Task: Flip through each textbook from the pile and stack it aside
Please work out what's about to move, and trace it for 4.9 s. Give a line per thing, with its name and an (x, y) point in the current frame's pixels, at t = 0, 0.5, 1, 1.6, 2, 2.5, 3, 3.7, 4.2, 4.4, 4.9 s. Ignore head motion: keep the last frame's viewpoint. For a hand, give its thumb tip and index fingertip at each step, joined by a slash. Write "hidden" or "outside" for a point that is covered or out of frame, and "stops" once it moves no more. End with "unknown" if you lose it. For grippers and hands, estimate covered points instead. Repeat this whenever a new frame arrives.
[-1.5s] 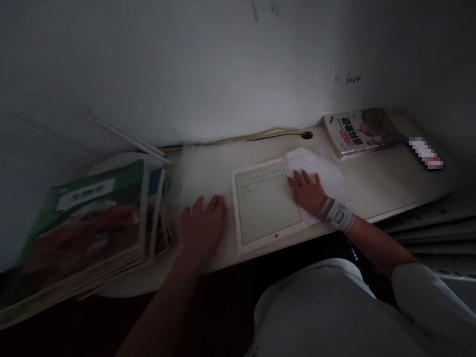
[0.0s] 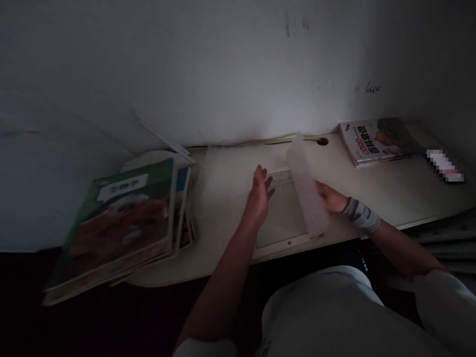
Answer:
orange textbook with clear plastic cover: (299, 200) (282, 209) (283, 208) (301, 210) (302, 209) (301, 211) (303, 210) (311, 207) (339, 189) (321, 198) (310, 202)
left hand: (254, 171)/(260, 164) (250, 200)/(247, 178) (265, 199)/(252, 186) (289, 199)/(279, 184) (294, 200)/(280, 184) (268, 202)/(265, 192) (253, 208)/(255, 214) (277, 196)/(273, 203) (287, 178)/(289, 189) (255, 186)/(259, 197) (242, 215)/(236, 200)
right hand: (304, 195)/(295, 181) (277, 194)/(276, 177) (294, 180)/(297, 165) (322, 176)/(328, 161) (297, 191)/(299, 173) (293, 191)/(289, 179) (273, 222)/(272, 220) (285, 198)/(291, 188) (354, 179)/(349, 164) (360, 189)/(355, 176) (305, 184)/(300, 172)

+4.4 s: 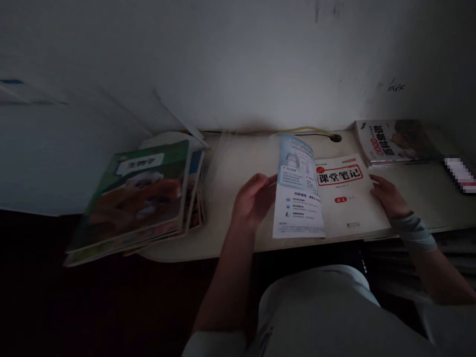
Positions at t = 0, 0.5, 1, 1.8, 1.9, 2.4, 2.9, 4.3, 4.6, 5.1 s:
orange textbook with clear plastic cover: (331, 196) (319, 199) (332, 198) (330, 199) (329, 199) (325, 199) stops
left hand: (268, 176)/(270, 188) (251, 204)/(247, 189) (311, 210)/(309, 190) (293, 204)/(277, 184) (291, 204)/(278, 184) (284, 202)/(283, 188) (283, 202)/(283, 188) (334, 203)/(316, 182) (322, 203)/(314, 183) (323, 215)/(320, 192)
right hand: (371, 191)/(366, 178) (316, 180)/(311, 168) (292, 165)/(292, 150) (285, 187)/(285, 181) (284, 186)/(283, 181) (296, 180)/(295, 164) (305, 243)/(296, 235) (302, 168)/(297, 160) (301, 170)/(297, 161) (304, 170)/(300, 161)

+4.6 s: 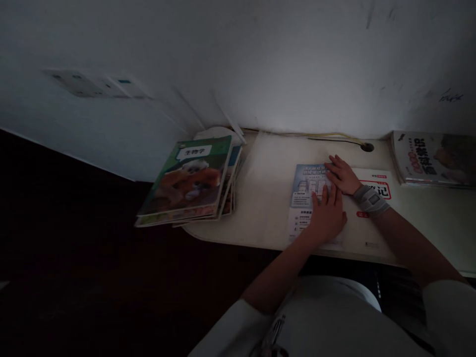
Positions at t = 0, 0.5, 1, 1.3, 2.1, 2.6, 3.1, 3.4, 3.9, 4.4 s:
orange textbook with clear plastic cover: (344, 208) (345, 208) (345, 208) (344, 209) (341, 208) (339, 208) (340, 209) (340, 208) (346, 204) (368, 209)
left hand: (344, 212)/(339, 190) (344, 225)/(343, 201) (347, 232)/(345, 208) (345, 238)/(346, 220) (347, 226)/(344, 205) (345, 223)/(338, 201) (318, 207)/(309, 189) (269, 194)/(262, 188) (290, 160)/(304, 165) (368, 205)/(367, 186)
right hand: (327, 175)/(323, 165) (329, 175)/(327, 166) (329, 177)/(326, 166) (328, 174)/(327, 165) (327, 171)/(331, 160) (324, 180)/(327, 166) (327, 172)/(329, 159) (330, 187)/(332, 172) (443, 187)/(446, 175) outside

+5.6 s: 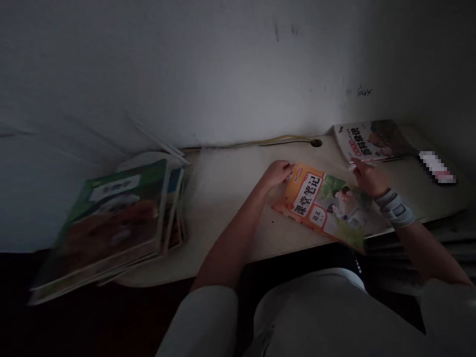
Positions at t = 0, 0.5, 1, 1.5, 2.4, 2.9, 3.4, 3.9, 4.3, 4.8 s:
orange textbook with clear plastic cover: (324, 206) (327, 211) (325, 211) (310, 197) (309, 199) (310, 203) (307, 203) stops
left hand: (297, 166)/(293, 175) (321, 196)/(317, 176) (307, 192)/(299, 178) (271, 177)/(266, 169) (268, 173)/(269, 174) (290, 182)/(293, 167) (304, 192)/(303, 178) (270, 184)/(266, 180) (263, 176)/(262, 172) (266, 173)/(267, 171)
right hand: (357, 172)/(351, 160) (323, 217)/(324, 196) (347, 204)/(352, 189) (327, 174)/(332, 159) (335, 168)/(332, 158) (326, 169)/(325, 157) (307, 193)/(311, 178) (329, 179)/(337, 167) (339, 167)/(341, 158) (338, 164)/(336, 164)

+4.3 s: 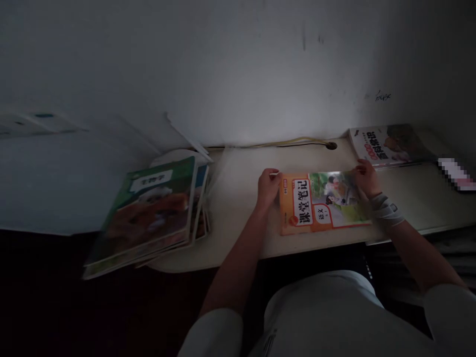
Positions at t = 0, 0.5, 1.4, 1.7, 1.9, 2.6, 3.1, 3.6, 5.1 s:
left hand: (280, 175)/(279, 172) (284, 172)/(285, 171) (289, 178)/(286, 182) (312, 173)/(313, 176) (324, 172)/(325, 177) (320, 173)/(319, 174) (312, 172)/(315, 171) (316, 187)/(308, 176) (290, 174)/(290, 183)
right hand: (353, 169)/(356, 160) (354, 166)/(352, 166) (345, 167)/(350, 176) (344, 167)/(351, 175) (345, 165)/(352, 174) (325, 173)/(326, 173) (320, 181)/(317, 176) (317, 188)/(319, 175) (336, 184)/(340, 173)

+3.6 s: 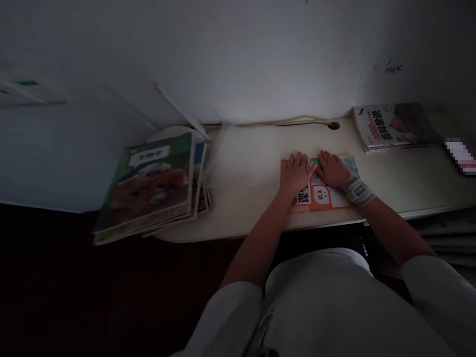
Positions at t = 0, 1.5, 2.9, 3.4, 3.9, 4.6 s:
orange textbook with clear plastic cover: (321, 183) (322, 183) (396, 126) (380, 128) (385, 121) (392, 122)
left hand: (315, 168)/(307, 157) (289, 153)/(289, 163) (365, 113)/(363, 115) (374, 130)/(366, 120) (371, 128)/(366, 116) (288, 190)/(281, 178)
right hand: (316, 169)/(319, 156) (336, 166)/(340, 155) unknown

